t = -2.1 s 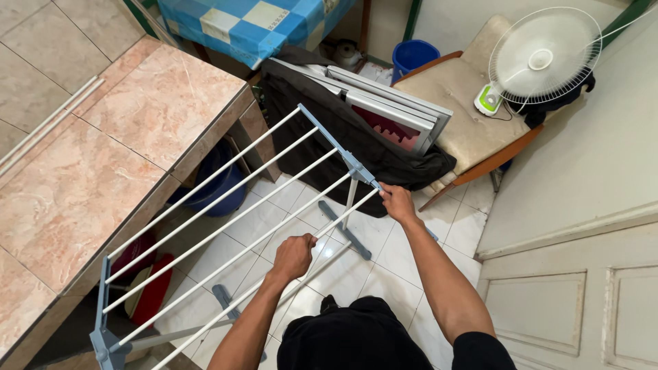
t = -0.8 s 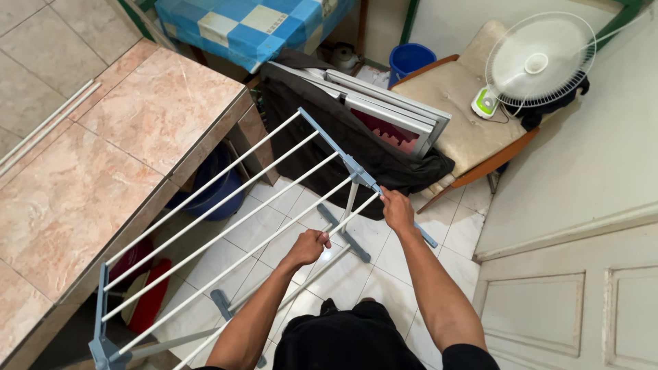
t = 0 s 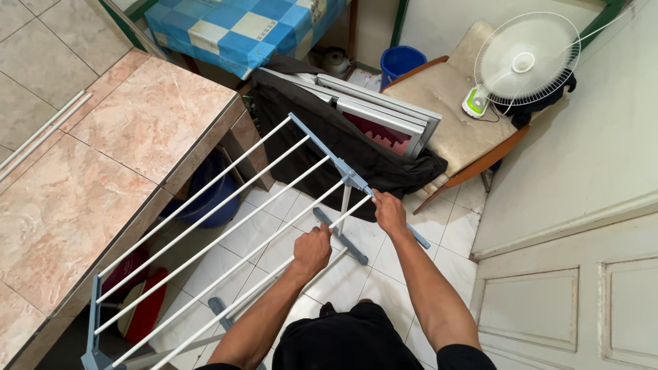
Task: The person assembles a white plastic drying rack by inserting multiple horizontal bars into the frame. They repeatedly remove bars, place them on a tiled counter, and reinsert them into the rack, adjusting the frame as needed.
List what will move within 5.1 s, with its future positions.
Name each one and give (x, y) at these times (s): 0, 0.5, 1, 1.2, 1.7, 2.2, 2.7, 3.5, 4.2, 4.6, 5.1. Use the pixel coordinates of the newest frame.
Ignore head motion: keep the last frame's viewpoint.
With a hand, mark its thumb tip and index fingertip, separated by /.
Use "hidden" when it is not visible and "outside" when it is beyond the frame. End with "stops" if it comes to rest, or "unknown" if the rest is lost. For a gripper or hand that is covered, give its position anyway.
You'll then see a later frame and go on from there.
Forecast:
white and blue drying rack: (230, 257) (229, 254) (233, 253) (237, 251) (237, 252) (236, 250) (240, 251) (239, 249) (240, 248) (235, 249) (234, 251)
white plastic bar: (257, 287) (267, 287) (263, 276) (267, 275) (270, 281) (261, 274) (252, 274) (261, 269) (269, 270) (284, 277) (274, 276)
left hand: (330, 232)/(323, 237) (342, 226)/(334, 230) (343, 216)/(334, 221) (343, 211)/(337, 223) (345, 215)/(338, 229) (344, 211)/(339, 221) (346, 208)/(340, 218) (355, 210)/(347, 208) (356, 208)/(351, 212) stops

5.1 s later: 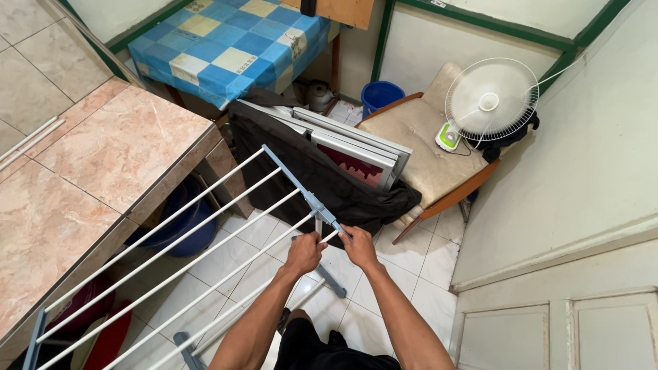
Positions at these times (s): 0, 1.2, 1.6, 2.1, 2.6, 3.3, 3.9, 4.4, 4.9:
white plastic bar: (231, 311) (205, 304) (189, 305) (186, 309) (188, 314) (191, 318) (180, 309) (195, 318) (208, 323)

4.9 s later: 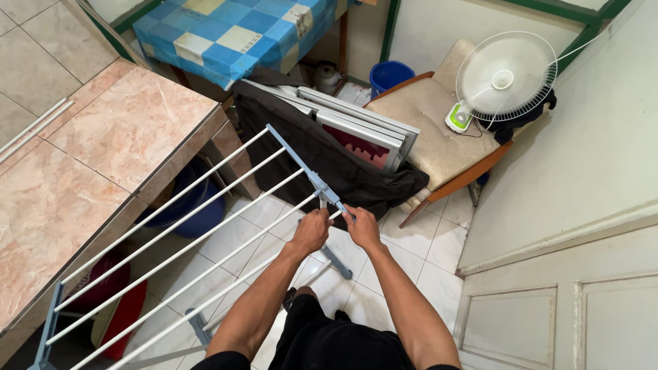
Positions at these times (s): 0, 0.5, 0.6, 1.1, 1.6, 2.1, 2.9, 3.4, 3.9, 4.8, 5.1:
white and blue drying rack: (200, 259) (200, 257) (201, 259) (199, 261) (198, 259) (199, 257) (198, 259) (198, 261) (199, 259) (212, 252) (212, 252)
white plastic bar: (216, 298) (224, 297) (222, 298) (213, 294) (203, 292) (208, 292) (210, 292) (206, 288) (212, 286) (210, 272) (230, 256)
left hand: (331, 219)/(325, 218) (334, 221)/(326, 215) (333, 220)/(326, 219) (331, 220)/(325, 220) (331, 216)/(325, 218) (331, 217)/(327, 217) (332, 218)/(326, 218) (333, 216)/(328, 216) (335, 215)/(329, 216) (305, 225)/(297, 230) (220, 264)/(216, 264)
right hand: (344, 212)/(343, 202) (344, 212)/(344, 203) (343, 212)/(344, 203) (343, 213)/(344, 204) (343, 213)/(343, 204) (343, 212)/(344, 204) (343, 211)/(343, 203) (343, 211)/(343, 203) (343, 210)/(344, 202) (360, 198)/(357, 194) (383, 175)/(383, 168)

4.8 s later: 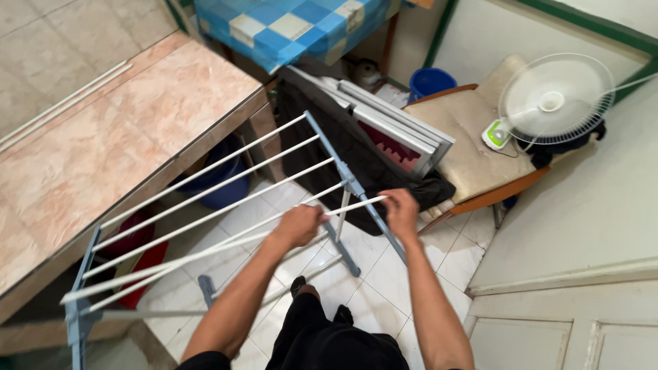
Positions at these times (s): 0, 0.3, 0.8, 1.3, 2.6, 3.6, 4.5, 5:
white plastic bar: (231, 245) (252, 233) (200, 296) outside outside outside (47, 124) (43, 111)
left hand: (328, 215)/(319, 219) (243, 238)/(239, 238) (155, 336)/(157, 335) outside outside outside (16, 147)/(22, 141) (25, 135)/(25, 130)
right hand: (385, 199)/(383, 195) (411, 180)/(412, 173) (283, 224)/(279, 212) (206, 293)/(204, 287) (57, 271)/(65, 261) (18, 162)/(31, 157) (65, 132)/(77, 114) (57, 118)/(69, 103)

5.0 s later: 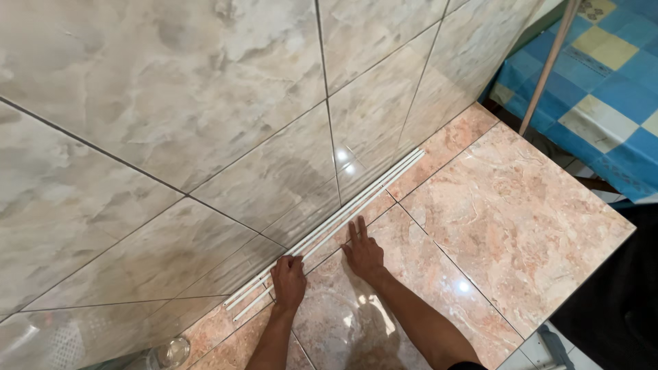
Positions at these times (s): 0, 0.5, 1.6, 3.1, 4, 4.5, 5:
left hand: (302, 265)/(302, 257) (296, 258)/(298, 255) (345, 361)/(348, 358) outside outside outside outside
right hand: (342, 247)/(352, 223) (338, 247)/(346, 218) (363, 362)/(365, 334) outside outside outside outside

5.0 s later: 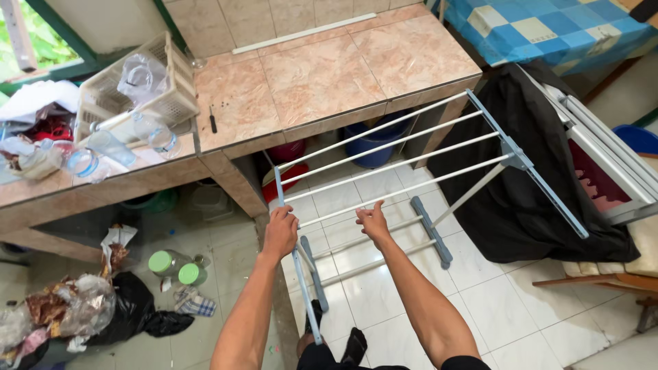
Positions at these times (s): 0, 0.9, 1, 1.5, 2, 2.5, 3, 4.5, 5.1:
white and blue drying rack: (391, 195) (387, 186) (386, 190) (389, 190) (394, 211) (400, 207) (410, 216) (408, 237) (391, 223)
left hand: (297, 221)/(296, 221) (351, 267)/(350, 256) (356, 269)/(355, 259) (387, 288)/(377, 279) (399, 308)/(401, 296) (396, 311)/(403, 286) (372, 264)/(390, 247) (424, 276)/(444, 260) (424, 268)/(445, 246)
right hand: (358, 211)/(384, 203) (376, 218)/(394, 204) (373, 223)/(394, 209) (387, 248)/(409, 226) (414, 282)/(426, 270) (405, 284)/(419, 278) (426, 294)/(441, 279) (504, 289)/(495, 264) (503, 252)/(500, 245)

